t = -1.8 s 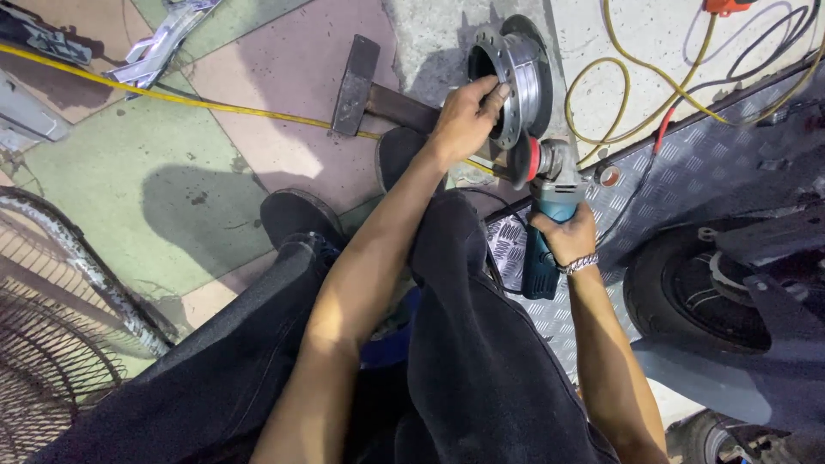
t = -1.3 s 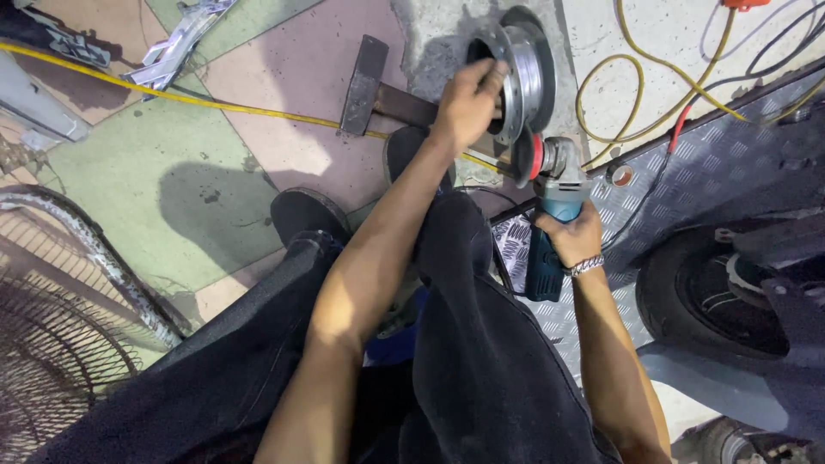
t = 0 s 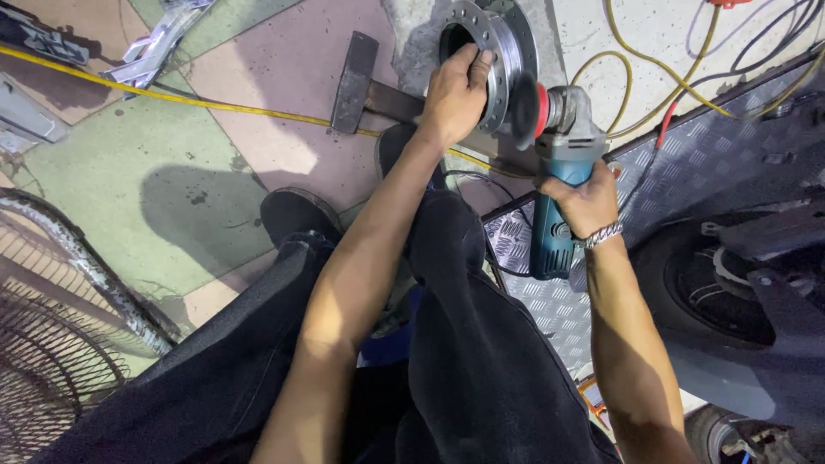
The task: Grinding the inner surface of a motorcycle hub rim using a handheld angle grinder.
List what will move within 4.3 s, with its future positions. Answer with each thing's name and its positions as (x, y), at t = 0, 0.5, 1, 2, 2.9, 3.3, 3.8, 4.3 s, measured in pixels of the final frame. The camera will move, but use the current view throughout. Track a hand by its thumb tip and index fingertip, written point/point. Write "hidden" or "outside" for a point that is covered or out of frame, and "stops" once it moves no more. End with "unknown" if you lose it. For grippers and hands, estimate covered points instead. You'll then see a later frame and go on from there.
silver motorcycle wheel hub: (490, 62) (489, 63) (495, 67) (487, 69) (479, 53) (471, 73) (485, 88) (484, 83)
teal angle grinder: (565, 174) (559, 186) (566, 182) (565, 173) (559, 200) (571, 208) (539, 220) (526, 216)
left hand: (485, 58)/(486, 63) (488, 59)/(489, 62) (495, 63)/(496, 58) (485, 65)/(487, 62) (472, 61)/(469, 56) (478, 121)/(486, 103) (477, 131)/(480, 117) (502, 120)/(495, 109)
right hand: (546, 185)/(570, 162) (542, 196)/(562, 177) (546, 190)/(568, 173) (546, 185)/(565, 163) (558, 214)/(554, 188) (560, 214)/(568, 199) (552, 214)/(542, 210) (540, 211)/(530, 205)

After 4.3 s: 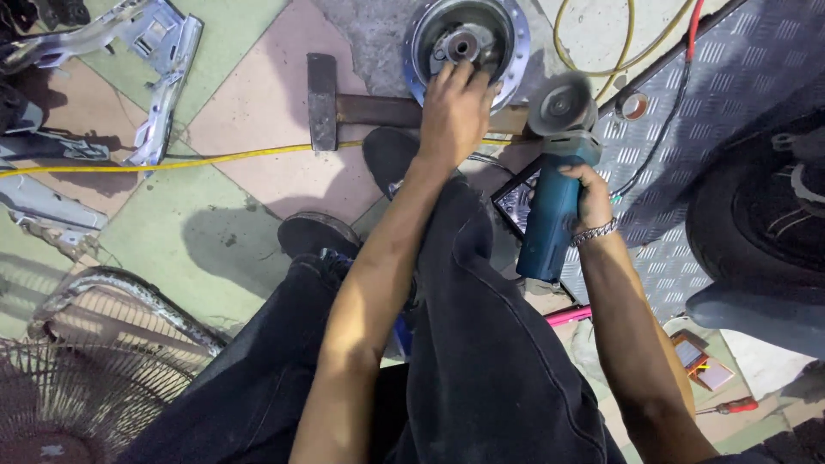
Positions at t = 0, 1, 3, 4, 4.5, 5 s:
silver motorcycle wheel hub: (465, 52) (441, 61) (385, 30) (410, 41) (386, 41) (399, 40)
teal angle grinder: (558, 180) (533, 183) (524, 140) (490, 131) (571, 132) (471, 128)
sledgehammer with wooden handle: (371, 110) (380, 116) (322, 106) stops
left hand: (494, 88)/(485, 77) (363, 110)/(382, 38) (412, 49)/(417, 29) (401, 71)/(386, 34) (487, 197)/(487, 195) (397, 56)/(393, 52)
right hand: (573, 172)/(561, 168) (545, 175)/(526, 175) (537, 138)/(511, 127) (498, 129)/(484, 126) (571, 122)/(544, 107) (474, 123)/(460, 121)

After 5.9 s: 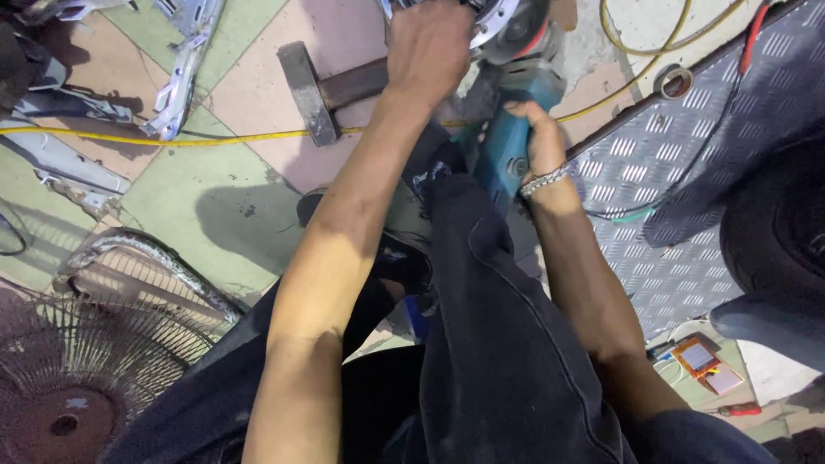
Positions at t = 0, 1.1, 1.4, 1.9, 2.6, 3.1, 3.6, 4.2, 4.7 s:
silver motorcycle wheel hub: (458, 15) outside outside outside outside outside outside outside outside
teal angle grinder: (518, 110) (512, 105) (515, 104) (523, 103) (504, 109) (499, 108) (485, 121) (509, 122) (677, 67)
left hand: (460, 32)/(457, 33) (468, 36)/(464, 42) (472, 20)/(472, 26) (477, 19)/(482, 23) (470, 9)/(477, 21) (490, 18)/(481, 12) (501, 23)/(480, 18) (486, 25)/(469, 14) (479, 11)/(465, 13)
right hand: (521, 109)/(507, 106) (508, 102)/(510, 98) (519, 91)/(517, 84) (522, 94)/(514, 88) (503, 96)/(502, 90) (507, 94)/(506, 90) (489, 105)/(484, 100) (517, 106)/(513, 102) (644, 68)/(685, 49)

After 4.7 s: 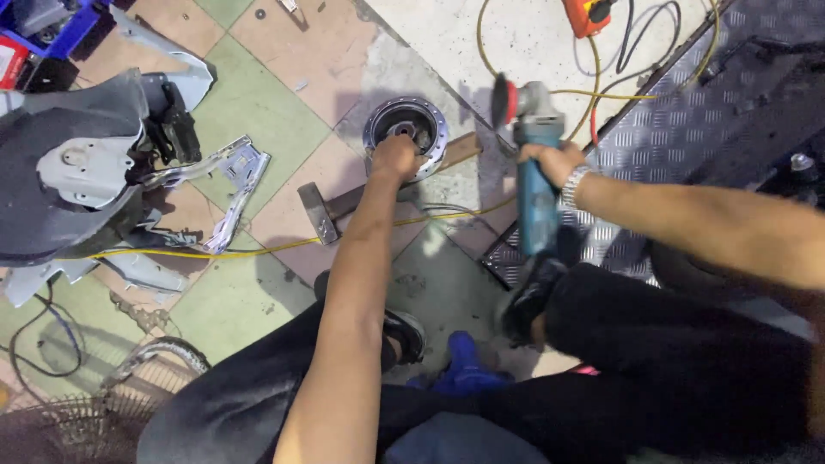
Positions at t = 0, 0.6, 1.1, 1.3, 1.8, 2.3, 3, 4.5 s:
teal angle grinder: (536, 157) (428, 236) (428, 237) (429, 237) (418, 234) (427, 228) (413, 238) (397, 239)
right hand: (512, 159)/(542, 150) (431, 215)/(430, 220) (435, 210)/(438, 217) (435, 211)/(439, 221) (418, 209)/(427, 220) (425, 205)/(433, 218) (410, 220)/(412, 227) (396, 222)/(403, 234)

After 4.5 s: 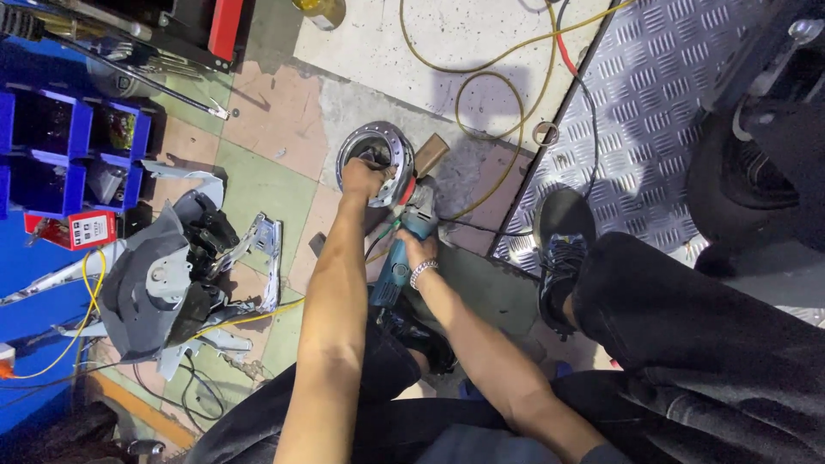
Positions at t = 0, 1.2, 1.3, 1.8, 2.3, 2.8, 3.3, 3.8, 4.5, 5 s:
left hand: (386, 171)/(382, 170) (380, 193)/(376, 187) (379, 194)/(376, 187) (379, 192)/(375, 187) (381, 178)/(379, 167) (379, 180)/(380, 171) stops
right hand: (394, 233)/(416, 236) (398, 224)/(413, 225) (396, 221)/(414, 224) (399, 221)/(415, 224) (409, 219)/(424, 220) (403, 233)/(415, 228) (399, 230)/(415, 228) (408, 224)/(423, 224) (405, 237)/(414, 234) (398, 239)/(410, 235)

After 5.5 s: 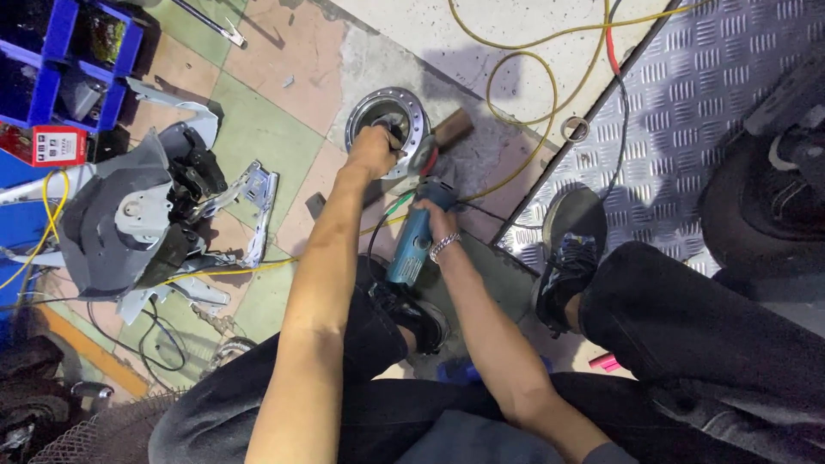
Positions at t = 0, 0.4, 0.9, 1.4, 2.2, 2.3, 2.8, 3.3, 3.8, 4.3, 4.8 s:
teal angle grinder: (421, 222) (423, 217) (420, 220) (420, 220) (414, 229) (412, 227) (408, 224) (405, 228) (401, 236) (398, 233) (402, 227)
left hand: (399, 156)/(399, 149) (399, 157)/(399, 151) (398, 156)/(398, 150) (397, 157)/(397, 151) (405, 148)/(404, 142) (407, 142)/(404, 138) (407, 135)/(394, 131) (407, 132)/(394, 128) (403, 131)/(390, 129) (403, 129)/(392, 128) (398, 122)/(386, 122)
right hand: (413, 204)/(431, 207) (415, 200)/(431, 202) (404, 202)/(427, 204) (405, 199)/(428, 205) (405, 213)/(416, 212) (404, 212)/(415, 211) (403, 210)/(417, 211) (399, 210)/(412, 216) (394, 219)/(408, 227) stops

